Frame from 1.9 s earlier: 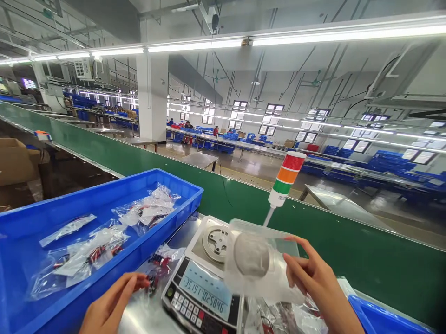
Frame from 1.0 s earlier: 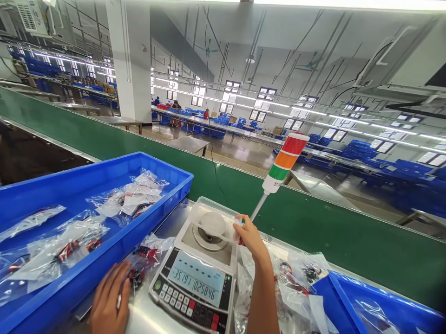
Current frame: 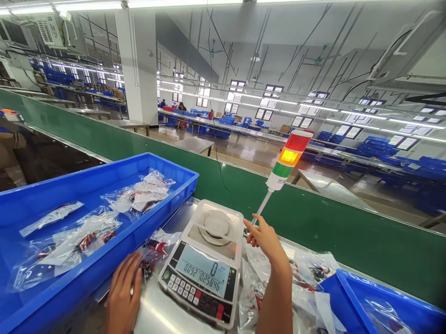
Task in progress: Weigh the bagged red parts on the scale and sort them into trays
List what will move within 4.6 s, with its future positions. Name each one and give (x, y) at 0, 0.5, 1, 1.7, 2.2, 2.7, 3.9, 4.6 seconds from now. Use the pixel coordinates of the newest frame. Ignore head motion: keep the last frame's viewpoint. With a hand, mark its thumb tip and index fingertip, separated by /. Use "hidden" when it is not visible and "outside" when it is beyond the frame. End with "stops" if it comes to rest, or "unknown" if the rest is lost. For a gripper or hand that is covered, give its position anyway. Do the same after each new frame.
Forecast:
clear bag of red parts: hidden (162, 250) (223, 209) (226, 226) (226, 226) (230, 222) (216, 220) (216, 220)
clear bag of red parts: hidden hidden (153, 256) (154, 256) (149, 260) (177, 222) (153, 259) (142, 258)
left hand: (139, 274)/(142, 255) (156, 261)/(166, 249) (210, 212)/(215, 204) (154, 271)/(153, 251) (143, 271)/(147, 260) (163, 244)/(168, 238) (154, 271)/(152, 254) (142, 262)/(142, 250)
right hand: (246, 221)/(249, 216) (251, 219)/(257, 213) (273, 221)/(280, 211) (269, 222)/(273, 214) (262, 221)/(263, 217) (249, 223)/(255, 236) (238, 227)/(237, 240) (235, 214)/(234, 202)

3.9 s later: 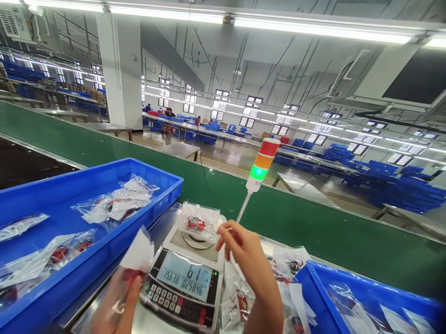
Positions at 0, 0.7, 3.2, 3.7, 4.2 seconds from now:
clear bag of red parts: (131, 269) (119, 271) (114, 278) (131, 274) (140, 258)
left hand: (133, 282)/(131, 265) (119, 275)/(120, 262) (121, 281)/(116, 266) (119, 293)/(129, 263) (129, 276)/(130, 249)
right hand: (217, 228)/(216, 241) (218, 217)/(217, 205) unknown

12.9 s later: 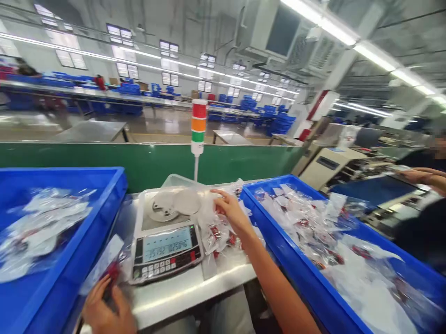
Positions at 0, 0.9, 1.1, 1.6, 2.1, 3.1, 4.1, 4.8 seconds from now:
clear plastic weighing tray with round pan: (187, 199) (164, 206) stops
clear bag of red parts: hidden (98, 279) (98, 278) (98, 279) (101, 282) (93, 294) stops
clear bag of red parts: hidden hidden hidden hidden hidden (233, 220) outside outside
clear bag of red parts: hidden hidden hidden hidden hidden hidden (227, 238) (243, 231)
right hand: (211, 202)/(206, 192) (183, 193)/(180, 192) (182, 193)/(180, 192) (194, 192)/(196, 193) (184, 213)/(179, 211) (240, 214)/(236, 213) (225, 244)/(221, 242) (263, 228)/(263, 230)

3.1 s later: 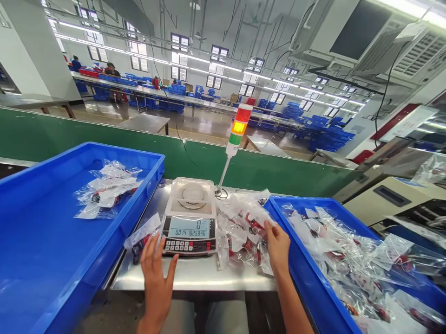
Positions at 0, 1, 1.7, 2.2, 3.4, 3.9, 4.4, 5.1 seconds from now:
clear bag of red parts: (256, 221) (70, 215) stops
clear bag of red parts: hidden (243, 240) (262, 238) (231, 248) (190, 195) (190, 195) (190, 195) (175, 243)
clear bag of red parts: hidden hidden hidden hidden hidden (251, 228) (256, 239) (193, 197)
left hand: (175, 253)/(165, 236) (222, 271)/(230, 268) (173, 206)/(178, 202) (231, 258)/(231, 252) (123, 197)/(124, 195) (173, 222)/(178, 222) (173, 219)/(180, 212) (158, 219)/(163, 226)
right hand: (263, 220)/(257, 219) (240, 244)/(236, 242) (284, 242)/(284, 244) (250, 242)/(246, 234) (230, 214)/(226, 212) (243, 226)/(238, 226) (268, 234)/(265, 235) (216, 194)/(209, 196)

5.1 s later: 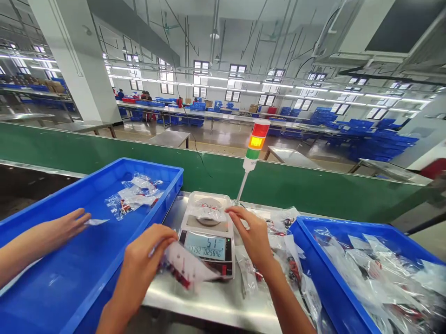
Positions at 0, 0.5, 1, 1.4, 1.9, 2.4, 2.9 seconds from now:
clear bag of red parts: (187, 266) (219, 326) (211, 304) (217, 300) (213, 304) (213, 304) (224, 322)
clear bag of red parts: (209, 212) (209, 211) (209, 211) (209, 211) (211, 211) (142, 179) (147, 195)
clear bag of red parts: (249, 272) (249, 272) (249, 272) (256, 273) (284, 263) (211, 212) (211, 212)
left hand: (172, 237)/(176, 244) (204, 285)/(206, 294) (212, 317)/(222, 300) (205, 311)/(217, 296) (212, 218)/(218, 214) (131, 179)/(129, 178) (207, 294)/(207, 302)
right hand: (231, 213)/(224, 214) (233, 323)/(232, 313) (242, 290)/(240, 281) (264, 294)/(256, 283) (308, 271)/(307, 270) (244, 219)/(239, 212) outside/(222, 302)

